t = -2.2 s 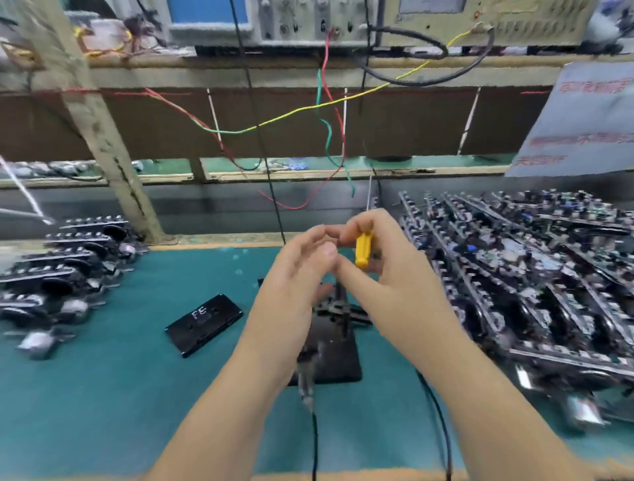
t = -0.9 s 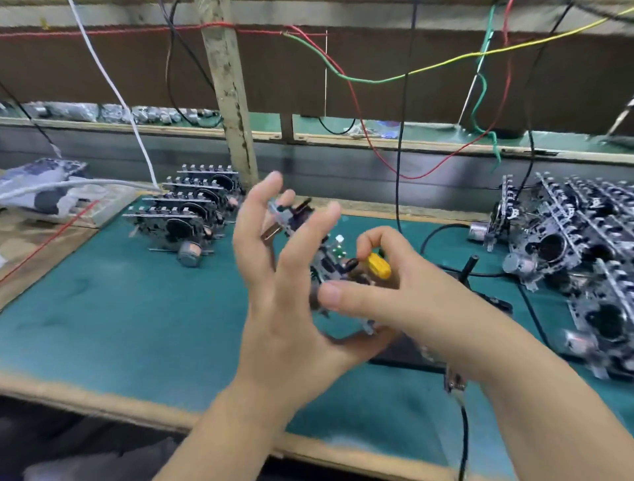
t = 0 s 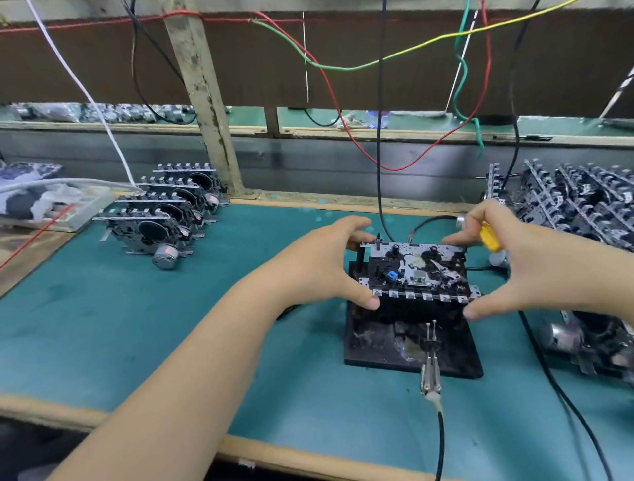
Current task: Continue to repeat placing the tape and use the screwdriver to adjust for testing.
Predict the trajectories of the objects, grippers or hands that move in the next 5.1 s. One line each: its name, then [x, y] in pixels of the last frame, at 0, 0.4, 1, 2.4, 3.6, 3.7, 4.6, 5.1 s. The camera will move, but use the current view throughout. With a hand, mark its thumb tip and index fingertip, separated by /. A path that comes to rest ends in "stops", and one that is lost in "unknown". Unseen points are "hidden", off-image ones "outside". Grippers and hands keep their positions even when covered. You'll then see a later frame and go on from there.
yellow-handled screwdriver: [488, 236] [489, 243] [498, 250] [514, 269] [506, 273] [507, 274] [513, 286] [516, 287]
black cassette tape: [288, 310] [288, 310] [426, 255] [417, 253] stops
cassette deck mechanism with motor: [416, 273] [413, 273] [417, 287] [423, 286] stops
metal test probe with cable: [431, 372] [431, 372] [431, 372] [430, 318] [433, 322] [432, 322] [429, 320] [428, 316]
left hand: [373, 305]/[367, 220] [375, 307]/[368, 221] [426, 277]/[428, 250] [423, 324]/[417, 270] [432, 320]/[419, 264] [432, 320]/[419, 263] [430, 323]/[421, 267] [426, 320]/[422, 270]
right hand: [457, 322]/[460, 238] [463, 320]/[468, 249] [462, 316]/[480, 255] [480, 255]/[492, 264] [482, 263]/[467, 251] [483, 265]/[468, 253] [454, 311]/[479, 271] [469, 312]/[482, 273]

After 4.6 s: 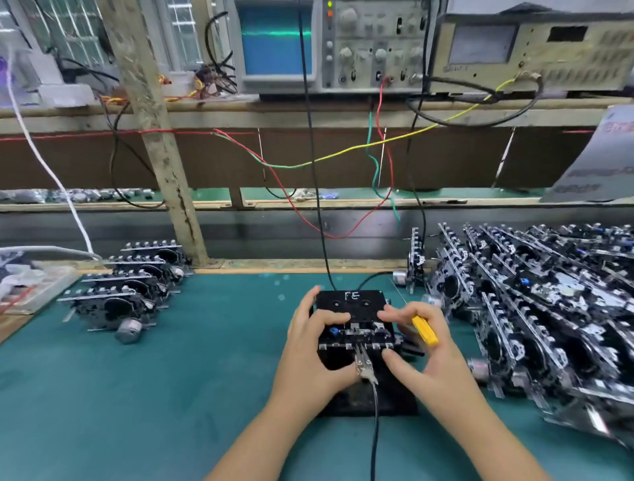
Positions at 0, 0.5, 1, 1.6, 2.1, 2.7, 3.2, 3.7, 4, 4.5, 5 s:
yellow-handled screwdriver: [422, 327] [424, 328] [423, 329] [423, 329] [406, 300] [402, 289] [404, 292] [402, 293] [403, 295] [406, 301] [408, 308]
metal test probe with cable: [364, 364] [363, 361] [364, 363] [364, 361] [366, 412] stops
left hand: [367, 367]/[353, 319] [365, 365]/[354, 321] [366, 367]/[352, 318] [364, 369]/[352, 319] [318, 358]/[327, 283] [318, 355]/[322, 285] [319, 355]/[321, 284] [317, 355]/[318, 287] [317, 354]/[318, 288] [318, 347]/[339, 310] [340, 339]/[345, 327]
right hand: [385, 354]/[395, 318] [396, 353]/[397, 319] [392, 354]/[397, 322] [391, 349]/[396, 322] [384, 359]/[389, 303] [386, 359]/[385, 297] [388, 358]/[388, 301] [388, 359]/[388, 302] [386, 357]/[391, 304] [382, 362]/[391, 306] [371, 352]/[395, 310]

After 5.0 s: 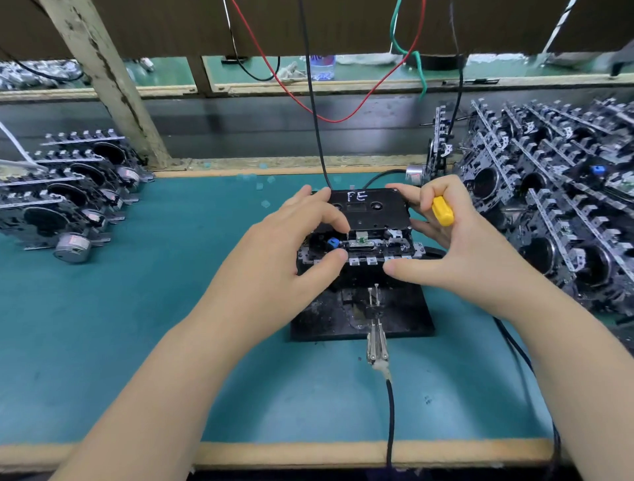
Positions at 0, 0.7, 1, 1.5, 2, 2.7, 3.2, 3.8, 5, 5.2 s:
yellow-handled screwdriver: [442, 210] [457, 137] [446, 146] [453, 163] [446, 189] [444, 195] [445, 197] [444, 200] stops
black cassette tape: [361, 210] [306, 144] [293, 145] [359, 204] [356, 211] stops
metal test probe with cable: [377, 341] [377, 341] [377, 341] [377, 341] [377, 341] [377, 341] [377, 286] stops
left hand: [343, 253]/[351, 238] [314, 144]/[293, 131] [295, 145]/[268, 126] [317, 203]/[320, 175] [347, 266]/[359, 164] [342, 282]/[349, 229] [374, 285]/[354, 230] [371, 282]/[364, 227] [382, 282]/[379, 223] [379, 283]/[377, 224]
right hand: [386, 269]/[421, 214] [390, 167]/[427, 144] [380, 182]/[421, 155] [393, 224]/[431, 176] [388, 210]/[427, 189] [389, 210]/[426, 193] [391, 209]/[427, 196] [391, 208]/[426, 196] [390, 214]/[420, 201] [390, 211]/[417, 201]

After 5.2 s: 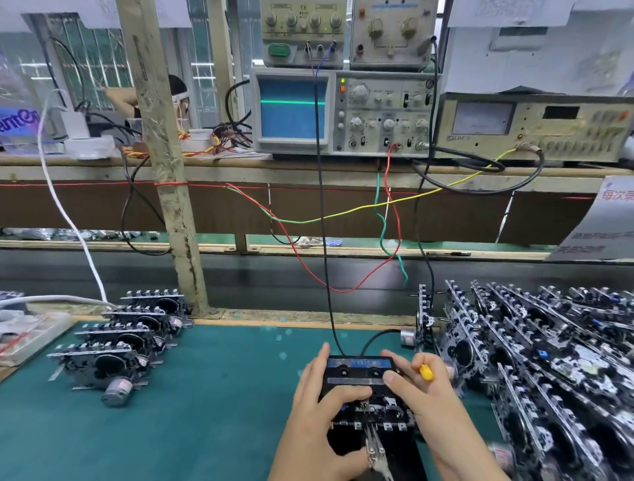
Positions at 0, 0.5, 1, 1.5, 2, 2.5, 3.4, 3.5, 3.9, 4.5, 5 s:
yellow-handled screwdriver: [425, 372] [453, 354] [398, 348] [388, 347] [390, 346] [378, 342] [370, 342] [373, 340] [371, 335] [390, 332] [426, 392]
left hand: [380, 448]/[375, 392] [382, 450]/[374, 393] [370, 453]/[376, 397] [365, 447]/[368, 390] [367, 449]/[368, 390] [369, 449]/[370, 389] [370, 448]/[368, 391] [370, 448]/[368, 391] [377, 454]/[371, 394] [384, 452]/[361, 368] [371, 452]/[370, 394]
right hand: [386, 376]/[407, 369] [432, 350]/[429, 352] [378, 355]/[393, 339] [374, 356]/[384, 344] [376, 353]/[385, 341] [361, 347]/[379, 333] [362, 336]/[354, 318] [369, 338]/[359, 320] [360, 336]/[355, 321] [375, 329]/[368, 338] [404, 399]/[395, 381]

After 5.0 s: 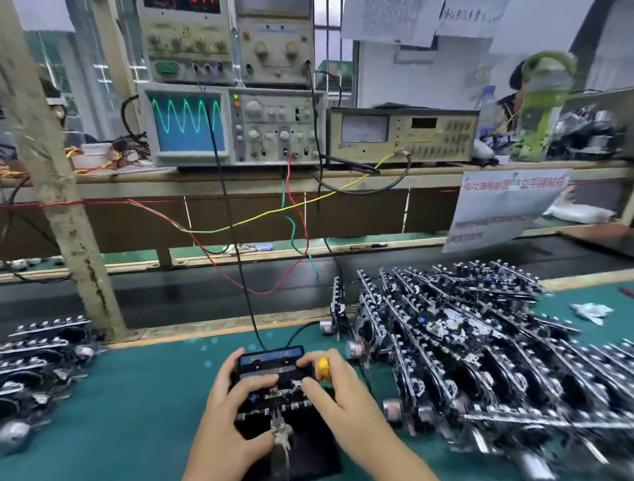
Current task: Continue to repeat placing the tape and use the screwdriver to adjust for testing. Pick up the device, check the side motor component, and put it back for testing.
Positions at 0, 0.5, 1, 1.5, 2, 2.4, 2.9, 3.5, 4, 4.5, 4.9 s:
yellow-handled screwdriver: [323, 369] [325, 380] [324, 378] [324, 379] [354, 362] [364, 371] [349, 353] [334, 367] [326, 362] [324, 366] [326, 367]
black cassette tape: [270, 367] [272, 370] [274, 370] [274, 369] [277, 369] [294, 362] hidden hidden hidden hidden hidden
cassette deck mechanism with motor: [275, 399] [275, 399] [275, 399] [275, 399] [275, 399] [294, 390] [240, 368] [227, 387] [217, 388] stops
metal test probe with cable: [280, 428] [281, 430] [283, 430] [280, 428] outside stops
left hand: [285, 433]/[279, 382] [288, 434]/[283, 384] [291, 437]/[284, 383] [290, 438]/[282, 385] [264, 413]/[280, 375] [305, 419]/[307, 332] [227, 333]/[265, 337] [224, 374]/[235, 322] [211, 380]/[230, 327] stops
right hand: [304, 379]/[298, 365] [297, 415]/[300, 366] [297, 409]/[301, 367] [297, 410]/[301, 366] [334, 367]/[337, 379] [368, 369]/[364, 370] [357, 351]/[347, 351] [340, 350]/[337, 376] [337, 362]/[331, 351] [332, 362]/[330, 369] [330, 361]/[331, 370]

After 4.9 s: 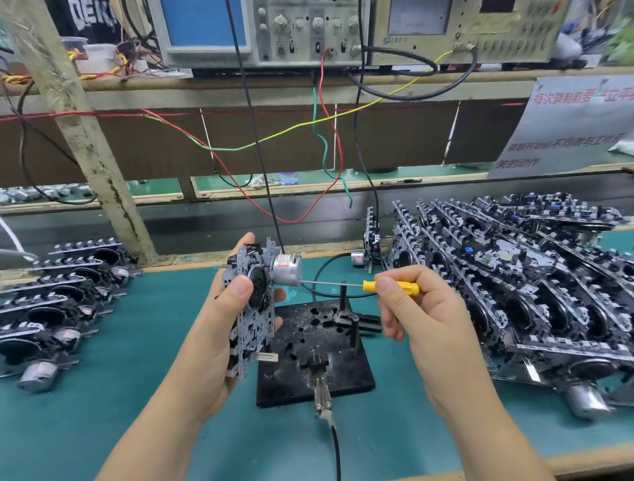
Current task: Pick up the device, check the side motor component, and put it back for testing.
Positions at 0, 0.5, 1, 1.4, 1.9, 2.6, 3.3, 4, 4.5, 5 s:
yellow-handled screwdriver: [371, 287] [370, 288] [368, 288] [368, 289] [368, 288] [369, 286] [354, 288] [350, 288] [352, 287] [357, 287]
cassette deck mechanism with motor: [254, 304] [253, 305] [252, 305] [253, 306] [253, 305] [253, 303] [237, 304] stops
left hand: [247, 288]/[260, 239] [249, 293]/[259, 240] [249, 293]/[257, 240] [251, 293]/[258, 240] [249, 286]/[260, 242] [248, 289]/[256, 238] [239, 299]/[241, 233] [255, 330]/[249, 235] [231, 301]/[239, 234] [233, 297]/[240, 234]
right hand: [376, 280]/[377, 290] [380, 286]/[375, 290] [377, 284]/[373, 288] [376, 283]/[374, 291] [376, 284]/[372, 289] [376, 283]/[374, 289] [365, 291]/[357, 290] [361, 291]/[350, 289] [356, 285]/[354, 288] [367, 288]/[359, 288]

